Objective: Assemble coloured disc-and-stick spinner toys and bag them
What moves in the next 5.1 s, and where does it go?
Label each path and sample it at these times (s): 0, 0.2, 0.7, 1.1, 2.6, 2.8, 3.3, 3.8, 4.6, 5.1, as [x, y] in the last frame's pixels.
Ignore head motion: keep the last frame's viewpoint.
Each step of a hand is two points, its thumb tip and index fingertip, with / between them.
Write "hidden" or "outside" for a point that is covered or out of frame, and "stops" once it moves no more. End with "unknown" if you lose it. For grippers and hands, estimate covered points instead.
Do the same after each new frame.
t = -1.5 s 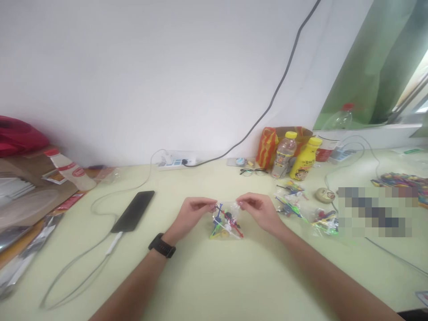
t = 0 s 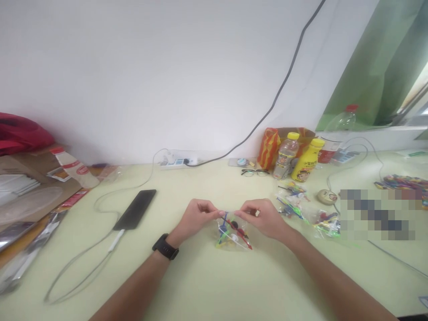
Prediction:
clear bag of coloured spinner toys: [233, 232] [234, 225] [243, 236] hidden [312, 246] stops
left hand: [224, 213]/[218, 219] [216, 201]/[210, 216] [203, 190]/[209, 209] [210, 194]/[215, 198] [168, 200]/[188, 208] [230, 192]/[234, 191] [221, 196]/[220, 184] [238, 218]/[238, 208] [226, 195]/[236, 201] [192, 201]/[197, 196]
right hand: [236, 213]/[243, 222] [241, 211]/[241, 219] [227, 255]/[228, 263] [262, 232]/[262, 235] [225, 242]/[227, 223] [222, 235]/[223, 211] [219, 200]/[223, 188] [208, 234]/[201, 210] [201, 239]/[203, 202] [261, 193]/[254, 193]

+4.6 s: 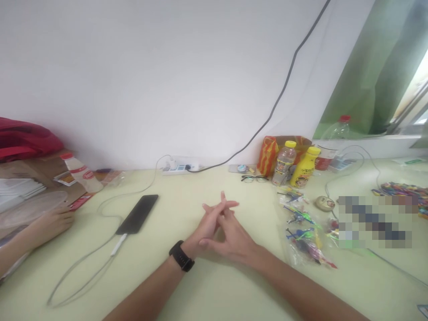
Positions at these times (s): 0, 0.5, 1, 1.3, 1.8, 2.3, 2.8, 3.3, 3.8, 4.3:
small clear plastic bag: [292, 196] [292, 196] [292, 196] [290, 195] [257, 196] [224, 183] [211, 172] stops
black spinner stick: hidden hidden hidden hidden hidden [202, 223] [202, 223] [202, 223] [207, 243] [202, 232]
left hand: [226, 200]/[236, 206] [193, 206]/[198, 200] [198, 201]/[201, 192] [192, 200]/[197, 191] [194, 191]/[199, 189] [203, 194]/[206, 194] [200, 198]/[200, 196] [206, 202]/[206, 199] [226, 227]/[223, 226] [214, 225]/[208, 229]
right hand: [202, 243]/[205, 206] [260, 198]/[253, 198] [292, 185]/[294, 182] [294, 194]/[301, 186] [266, 187]/[262, 180] [241, 172]/[234, 170] [229, 186]/[225, 180] [212, 224]/[212, 214] [230, 225]/[231, 220] [224, 214]/[225, 211]

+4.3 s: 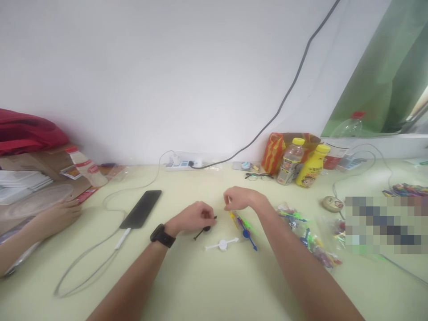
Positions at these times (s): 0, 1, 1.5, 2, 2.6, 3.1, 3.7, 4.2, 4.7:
black spinner stick: [205, 229] [204, 193] [209, 189] [209, 194] stops
black spinner disc: [207, 227] [202, 192] [195, 194] hidden hidden hidden hidden hidden [193, 193]
yellow spinner stick: [234, 219] [234, 219] [234, 219] [233, 216] [210, 192] [209, 191] [211, 191] [219, 196] [219, 198]
yellow spinner disc: [233, 217] [233, 217] [233, 217] [232, 214] [210, 189] [208, 190] [208, 191] [198, 194] [198, 193]
white spinner stick: [222, 244] [222, 244] [222, 244] [222, 244] [222, 244] [222, 244] [222, 244] [222, 244] [215, 228]
white spinner disc: [223, 244] [223, 244] [223, 244] [223, 244] [223, 244] [223, 244] [223, 244] [223, 244] [217, 229]
left hand: [217, 222]/[211, 226] [206, 193]/[204, 189] [201, 196]/[198, 196] [194, 192]/[194, 187] [208, 191]/[208, 186] [210, 196]/[208, 194] [210, 197]/[208, 197] [202, 198]/[201, 196] [200, 195]/[200, 193]
right hand: [227, 212]/[228, 208] [204, 192]/[203, 189] [209, 197]/[208, 192] [228, 212]/[223, 207] [209, 184]/[210, 179] [209, 196]/[208, 194] [209, 195]/[209, 196] [218, 206]/[218, 202] [214, 236]/[214, 231]

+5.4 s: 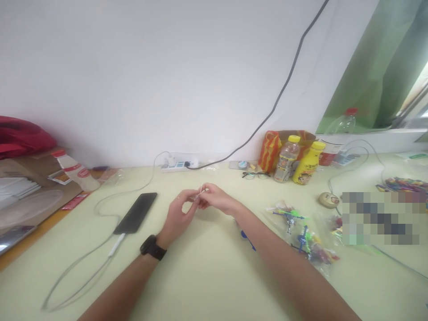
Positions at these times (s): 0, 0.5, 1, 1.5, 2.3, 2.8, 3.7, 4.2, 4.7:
white spinner stick: [200, 193] [213, 191] [214, 197] [214, 198] hidden hidden hidden hidden hidden
white spinner disc: [198, 197] [186, 208] [185, 202] [185, 202] hidden hidden hidden hidden hidden
green spinner stick: [243, 224] [243, 224] [243, 224] [246, 225] [212, 208] [199, 196] [209, 187] [202, 205] [202, 205]
green spinner disc: [244, 224] [244, 224] [244, 224] [246, 224] [212, 204] [198, 198] [192, 202] [193, 205] hidden
left hand: [198, 200]/[201, 194] [197, 208]/[193, 209] [188, 201]/[187, 199] [192, 203]/[195, 201] [204, 204]/[208, 198] [199, 202]/[196, 196] [197, 206]/[193, 208] [195, 206]/[197, 202] [202, 212]/[205, 206]
right hand: [197, 198]/[200, 195] [210, 197]/[207, 192] [213, 201]/[214, 198] [241, 218]/[244, 217] [214, 193]/[216, 196] [198, 200]/[199, 198] [211, 191]/[205, 188] [211, 195]/[210, 188] [208, 201]/[203, 196]

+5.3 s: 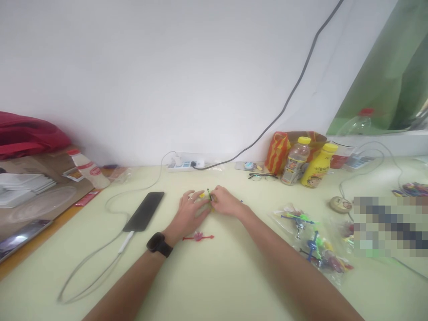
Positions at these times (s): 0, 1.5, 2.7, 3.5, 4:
black spinner stick: [209, 195] [212, 202] stops
blue spinner stick: [241, 202] hidden [204, 190] [224, 206] [224, 206]
blue spinner disc: hidden hidden [202, 199] [188, 211] [188, 211]
red spinner stick: [199, 237] [199, 237] [199, 237] [190, 233] [202, 190]
red spinner disc: [198, 236] [198, 236] [198, 236] [194, 230] [201, 192]
left hand: [208, 209]/[211, 202] [210, 211]/[213, 205] [202, 204]/[200, 203] [187, 199]/[185, 199] [199, 196]/[198, 191]
right hand: [213, 202]/[212, 203] [216, 200]/[211, 200] [205, 196]/[206, 196] [196, 238]/[195, 236] [200, 192]/[202, 189]

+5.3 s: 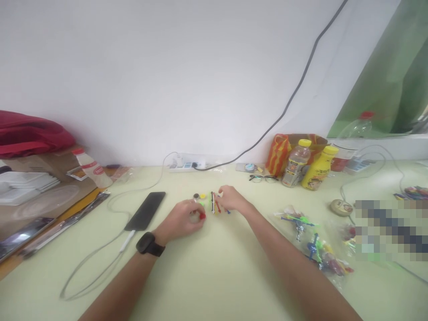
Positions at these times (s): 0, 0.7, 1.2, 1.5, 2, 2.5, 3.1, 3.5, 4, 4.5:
black spinner stick: [213, 202] [210, 201] [205, 203] [203, 204] hidden hidden hidden [204, 199] [204, 197] hidden
yellow spinner stick: [216, 208] [214, 209] [207, 210] [206, 210] [205, 214] [205, 214] [205, 213] [206, 210] [205, 208] [205, 207]
green spinner stick: [211, 203] [208, 205] [203, 207] [203, 208] hidden hidden hidden [203, 205] stops
blue spinner stick: [227, 210] [217, 211] [209, 211] [209, 211] [208, 214] [208, 214] [208, 214] [208, 209] stops
red spinner stick: [218, 204] [214, 205] [206, 208] [205, 207] hidden hidden hidden [207, 208] stops
left hand: [202, 219]/[204, 219] [208, 210]/[208, 192] [194, 194]/[197, 188] [189, 208]/[195, 191] [193, 207]/[196, 194] [194, 206]/[197, 195] [198, 208]/[199, 193] [203, 212]/[204, 194] [203, 212]/[205, 194] [205, 194]/[207, 188]
right hand: [216, 199]/[217, 196] [215, 204]/[210, 200] [212, 205]/[205, 202] [207, 203]/[204, 201] [201, 208]/[199, 195] [201, 208]/[199, 198] [203, 204]/[199, 202] [210, 200]/[205, 198] [211, 197]/[207, 194] unknown

